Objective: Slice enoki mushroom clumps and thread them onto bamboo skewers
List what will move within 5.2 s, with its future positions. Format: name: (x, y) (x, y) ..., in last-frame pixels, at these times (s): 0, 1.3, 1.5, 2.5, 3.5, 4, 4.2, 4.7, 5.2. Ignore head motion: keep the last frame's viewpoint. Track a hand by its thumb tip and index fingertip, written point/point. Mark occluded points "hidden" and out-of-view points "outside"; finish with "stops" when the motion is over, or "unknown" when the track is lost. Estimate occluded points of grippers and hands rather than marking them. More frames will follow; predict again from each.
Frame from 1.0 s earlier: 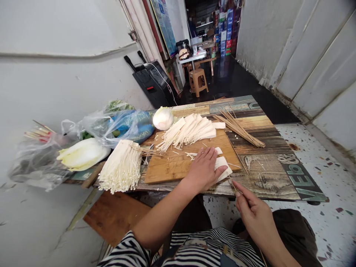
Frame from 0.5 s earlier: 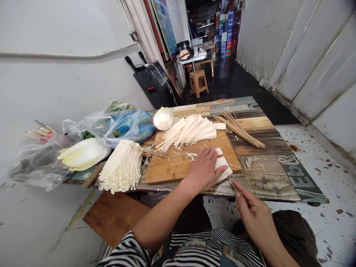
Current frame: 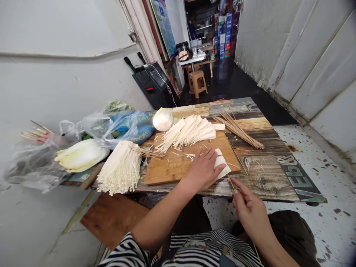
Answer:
fan-shaped enoki mushroom slice: (221, 165) (222, 166) (222, 166) (221, 163) (220, 162) (211, 162) (204, 155) (225, 144) (220, 156)
bamboo skewer: (233, 185) (233, 185) (233, 186) (231, 183) (231, 178) (234, 182) (226, 185) (241, 176) (227, 179)
left hand: (225, 164)/(219, 154) (221, 165)/(217, 154) (221, 165)/(217, 154) (220, 166)/(218, 155) (219, 165)/(218, 154) (204, 178)/(198, 156) (189, 175)/(177, 147) (208, 171)/(198, 143) (207, 175)/(204, 156)
right hand: (233, 189)/(231, 179) (235, 192)/(231, 182) (235, 193)/(231, 182) (231, 184)/(228, 179) (232, 175)/(229, 173) (238, 198)/(236, 191) (232, 207)/(231, 194) (248, 191)/(247, 184) (241, 193)/(234, 184)

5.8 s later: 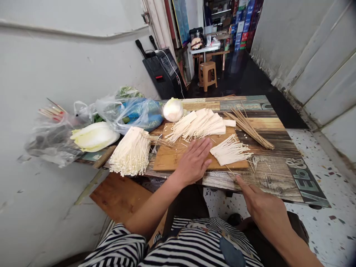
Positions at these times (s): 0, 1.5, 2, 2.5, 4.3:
fan-shaped enoki mushroom slice: (228, 151) (234, 152) (186, 138) (115, 118) hidden
bamboo skewer: (232, 173) (233, 172) (196, 151) (140, 119) hidden
left hand: (211, 161)/(213, 145) (224, 166)/(223, 152) (216, 176)/(214, 155) (169, 190)/(170, 176) (189, 119)/(189, 109)

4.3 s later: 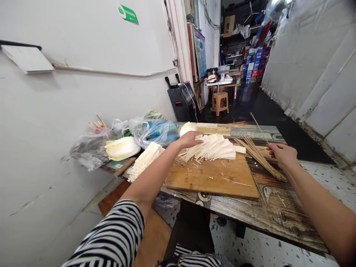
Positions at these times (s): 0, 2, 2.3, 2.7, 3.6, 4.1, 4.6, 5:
bamboo skewer: (261, 131) (266, 209) (270, 218) (283, 222) (261, 205) (257, 199) (254, 226) (256, 213)
flat enoki mushroom slice: (192, 150) (187, 144) (228, 174) (240, 189) (227, 182) (233, 181) (226, 186) (226, 186)
left hand: (202, 142)/(203, 133) (182, 139)/(184, 137) (228, 175)/(230, 164) (247, 199)/(245, 179) (228, 175)/(228, 169) (242, 200)/(238, 178) (274, 245)/(274, 250) (253, 209)/(248, 186)
right hand: (268, 143)/(266, 144) (283, 258)/(274, 248) (287, 266)/(279, 257) outside/(290, 260) (269, 234)/(265, 229) (261, 225)/(258, 218) outside (269, 259)/(264, 236)

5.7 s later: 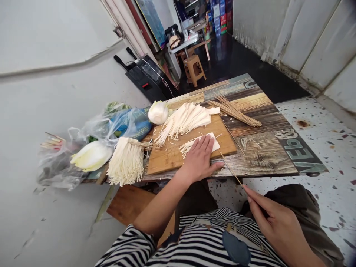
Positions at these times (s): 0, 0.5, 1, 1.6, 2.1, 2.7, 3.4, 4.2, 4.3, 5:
bamboo skewer: (231, 170) (231, 170) (231, 170) (230, 169) (230, 169) (227, 166) (226, 164) (222, 159) (222, 158) (220, 156)
left hand: (224, 164)/(215, 139) (223, 164)/(216, 143) (220, 164)/(216, 143) (221, 165)/(215, 144) (221, 165)/(215, 144) (220, 164)/(216, 144) (219, 164)/(216, 144) (212, 155)/(212, 142) (212, 155)/(211, 142) unknown
right hand: (250, 201)/(240, 187) (249, 201)/(238, 186) (250, 199)/(240, 186) (249, 197)/(239, 184) (248, 196)/(238, 183) (245, 193)/(234, 181) (240, 185)/(230, 176) (237, 178)/(228, 166) (237, 176)/(227, 166) (232, 170)/(224, 162)

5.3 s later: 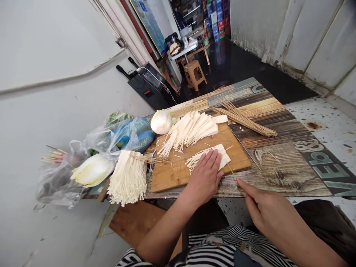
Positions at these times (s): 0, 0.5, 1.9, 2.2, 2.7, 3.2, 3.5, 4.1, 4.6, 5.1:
bamboo skewer: (232, 171) (232, 170) (228, 165) (228, 163) (234, 179) (232, 173) (232, 172) (240, 184) stops
flat enoki mushroom slice: (216, 155) (216, 155) (218, 155) (219, 154) (219, 154) (220, 152) (219, 151) (210, 160) stops
right hand: (248, 191)/(236, 179) (243, 187)/(233, 174) (237, 182)/(230, 168) (234, 174)/(230, 164) (241, 196)/(237, 184) (237, 184)/(237, 174) (236, 180)/(235, 172) (255, 190)/(256, 175) (259, 197)/(259, 179) (236, 184)/(236, 171)

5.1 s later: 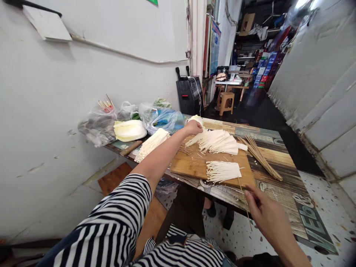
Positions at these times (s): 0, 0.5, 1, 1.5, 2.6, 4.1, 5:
bamboo skewer: (244, 197) (244, 197) (244, 197) (244, 197) (241, 191) (253, 200) (252, 200)
flat enoki mushroom slice: (225, 171) (225, 171) (225, 171) (225, 171) (224, 171) (231, 184) (230, 184)
narrow enoki mushroom strip: (195, 139) (201, 130) (203, 131) (203, 131) (213, 154) (233, 162) (234, 162)
left hand: (202, 132)/(201, 132) (203, 124)/(204, 124) (207, 125)/(206, 127) (207, 126)/(206, 127) (226, 152)/(225, 153) (226, 167)/(234, 163) (226, 167)/(233, 164)
right hand: (245, 192)/(245, 187) (212, 134)/(216, 123) (206, 124)/(207, 127) (205, 123)/(208, 127) (244, 204)/(243, 200) (261, 219)/(253, 207) (260, 217)/(252, 207)

